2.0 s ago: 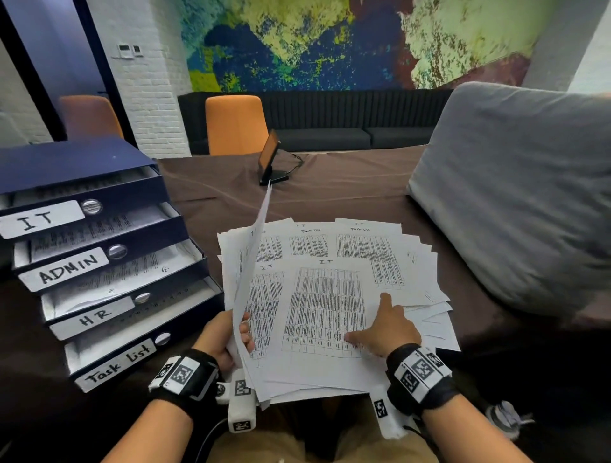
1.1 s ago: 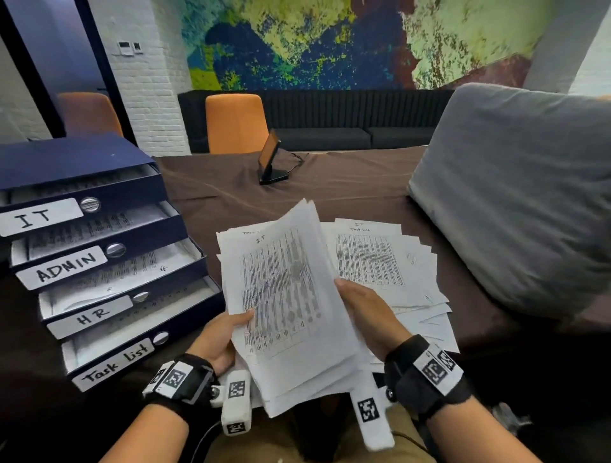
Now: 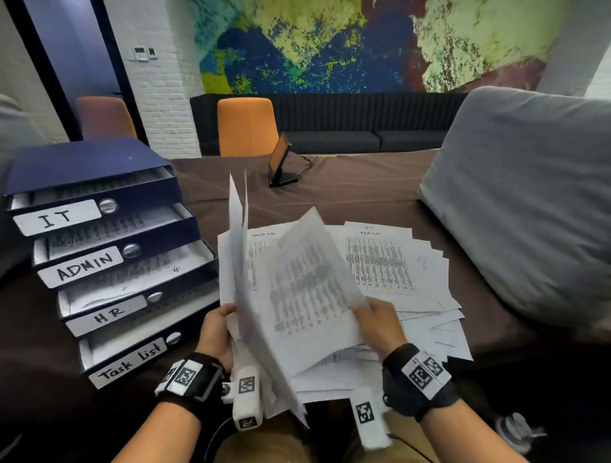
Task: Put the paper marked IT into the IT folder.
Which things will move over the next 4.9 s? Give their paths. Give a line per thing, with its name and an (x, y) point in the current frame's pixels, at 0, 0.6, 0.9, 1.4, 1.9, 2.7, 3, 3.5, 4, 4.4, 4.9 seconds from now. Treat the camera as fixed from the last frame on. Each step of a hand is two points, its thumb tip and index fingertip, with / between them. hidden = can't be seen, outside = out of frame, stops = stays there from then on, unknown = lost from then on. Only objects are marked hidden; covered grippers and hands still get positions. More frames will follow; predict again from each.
papers marked IT: (263, 305) (257, 299) (281, 300) (293, 285) (314, 237) (321, 263) (319, 243) (321, 246) (316, 257) (306, 261) (257, 259)
left hand: (238, 308)/(252, 308) (240, 303)/(255, 303) (251, 298)/(269, 299) (269, 295)/(274, 286) (284, 244)/(277, 235) (298, 263)/(288, 262) (296, 260)/(283, 255) (298, 271)/(284, 268) (287, 241)/(278, 229) (265, 216)/(268, 214) (198, 243)/(209, 239)
right hand: (355, 306)/(349, 317) (285, 315)/(289, 334) (296, 326)/(273, 305) (335, 314)/(335, 301) (344, 284)/(346, 260) (347, 279)/(347, 272) (349, 262)/(351, 255) (349, 253)/(345, 250) (345, 262)/(345, 251) (342, 284)/(341, 283) (317, 295)/(310, 289)

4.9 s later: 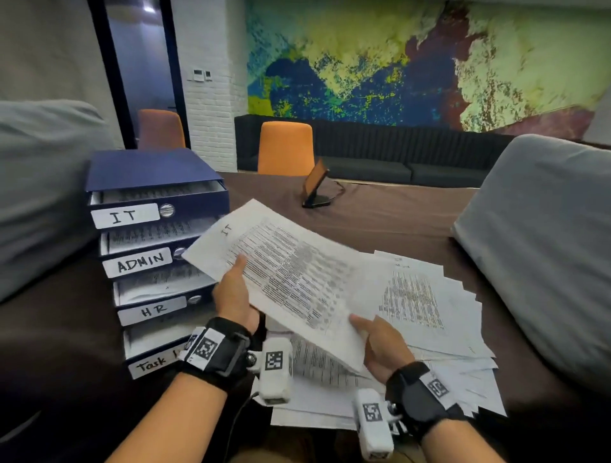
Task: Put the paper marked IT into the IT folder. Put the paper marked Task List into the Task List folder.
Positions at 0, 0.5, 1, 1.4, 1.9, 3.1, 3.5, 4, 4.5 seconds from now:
papers marked IT: (291, 277) (252, 220) (225, 192) (157, 192) stops
papers marked Task List: hidden hidden hidden hidden hidden (411, 302) (331, 326) (308, 332) (321, 342)
left hand: (244, 255)/(254, 252) (151, 193)/(200, 196) (126, 182)/(183, 194) (160, 201)/(182, 210) (202, 203)/(178, 180) (321, 336)/(322, 334) (307, 354)/(308, 346) (278, 349)/(283, 342) (288, 351)/(295, 342)
right hand: (349, 321)/(342, 314) (332, 231)/(327, 230) (291, 183)/(287, 178) (223, 192)/(222, 210) (247, 236)/(246, 246) (360, 352)/(379, 329) (312, 382)/(299, 381) (388, 331)/(419, 317) (414, 357)/(415, 364)

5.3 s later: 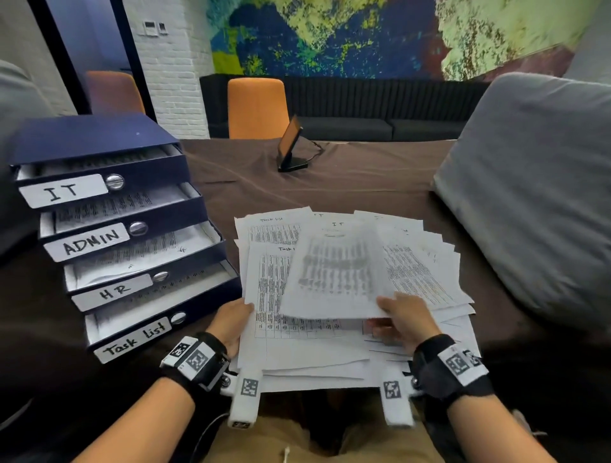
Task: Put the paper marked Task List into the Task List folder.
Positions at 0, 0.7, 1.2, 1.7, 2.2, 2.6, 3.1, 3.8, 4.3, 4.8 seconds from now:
papers marked Task List: (296, 310) (281, 286) (291, 331) (291, 331) (296, 309) (298, 307) (309, 252) (331, 249) (296, 217) (299, 284)
left hand: (252, 309)/(266, 308) (245, 303)/(255, 306) (254, 322)/(251, 320) (249, 319)/(252, 319) (249, 313)/(253, 318) (251, 281)/(256, 293) (262, 277)/(269, 267) (305, 209)/(302, 198) (251, 183)/(253, 182) (166, 279)/(220, 272)
right hand: (380, 302)/(376, 303) (334, 255)/(338, 263) unknown

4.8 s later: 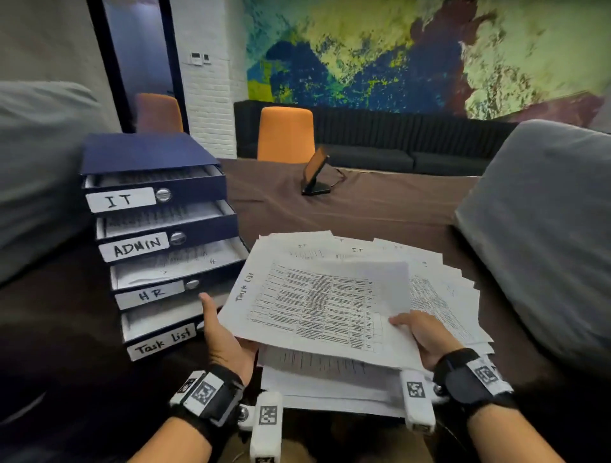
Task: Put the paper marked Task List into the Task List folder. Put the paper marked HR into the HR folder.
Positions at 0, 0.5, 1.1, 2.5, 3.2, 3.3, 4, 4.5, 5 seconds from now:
papers marked Task List: (320, 305) (314, 314) (315, 320) (205, 307) stops
papers marked HR: hidden hidden hidden (414, 304) (363, 320) (326, 328) (320, 343) (320, 343) (313, 345)
left hand: (202, 287)/(247, 286) (187, 305)/(239, 310) (172, 319)/(235, 318) (299, 309)/(302, 309) (296, 306)/(307, 324) (299, 326)/(305, 329) (279, 345)/(287, 338) (278, 344)/(287, 336) (274, 311)/(286, 321)
right hand: (391, 325)/(389, 320) (402, 310)/(399, 309) (403, 303)/(402, 304) (363, 311)/(367, 311) (330, 363)/(318, 351) (300, 379)/(291, 371) (412, 347)/(457, 335) (458, 336)/(453, 339) (390, 333)/(388, 338)

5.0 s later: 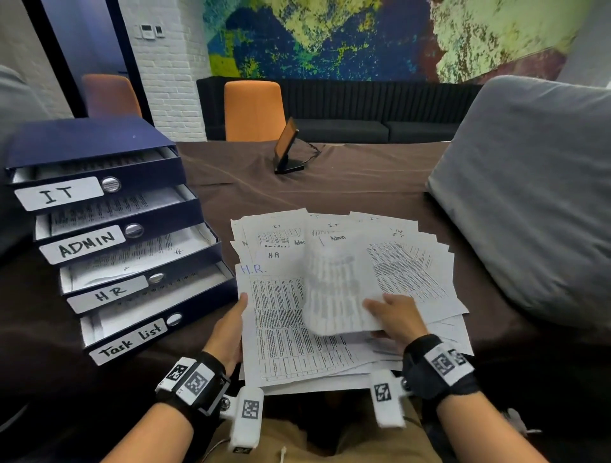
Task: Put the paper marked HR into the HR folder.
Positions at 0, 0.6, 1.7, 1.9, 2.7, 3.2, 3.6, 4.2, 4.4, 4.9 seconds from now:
papers marked HR: (291, 325) (282, 308) (283, 304) (288, 318) (322, 228) (330, 207) (332, 246) (291, 254) (273, 259) (248, 254)
left hand: (248, 295)/(262, 304) (240, 323)/(250, 315) (247, 298)/(247, 296) (256, 307)/(254, 301) (278, 207)/(280, 211) (298, 169)/(293, 168) (301, 193)/(302, 192) (225, 233)/(232, 245) (157, 250)/(197, 234) (106, 267)/(175, 243)
right hand: (366, 304)/(365, 309) (353, 293)/(360, 311) (349, 305)/(338, 312) (330, 305)/(326, 306) (365, 238)/(360, 227) (366, 184)/(364, 188) (362, 223)/(365, 213) (345, 282)/(335, 273) (338, 279)/(334, 274) (325, 258)/(323, 254)

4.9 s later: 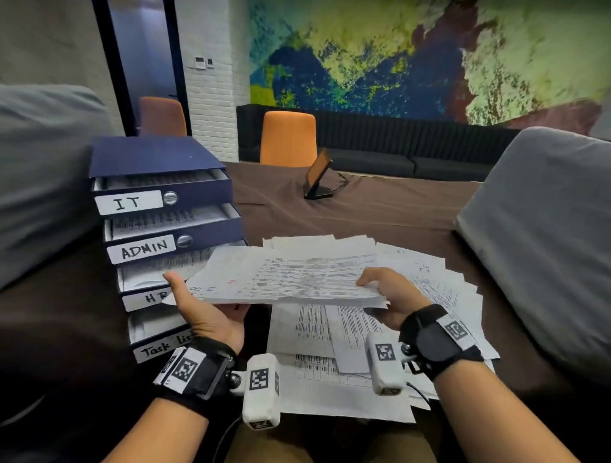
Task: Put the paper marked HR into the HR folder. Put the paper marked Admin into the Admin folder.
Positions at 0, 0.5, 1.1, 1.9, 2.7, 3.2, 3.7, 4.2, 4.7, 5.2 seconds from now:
papers marked HR: (286, 275) (200, 270) (180, 268) stops
papers marked Admin: (441, 298) (441, 298) (441, 298) (425, 309) (407, 303) (326, 341) (328, 340) (329, 341) (336, 335) (321, 337)
left hand: (167, 273)/(222, 257) (166, 275)/(204, 270) (220, 259)/(224, 256) (281, 303)/(283, 303) (295, 313)/(297, 315) (280, 343)/(285, 339) (281, 340)/(286, 340) (279, 337)/(284, 340) (287, 314)/(294, 328) (277, 341)/(284, 335)
right hand: (359, 287)/(357, 283) (259, 262)/(258, 283) (313, 288)/(310, 298) (382, 344)/(397, 339) (391, 332)/(393, 337) (363, 316)/(374, 319) (434, 331)/(434, 334) (452, 312)/(446, 318) (391, 334)/(392, 351) (375, 323)/(383, 328)

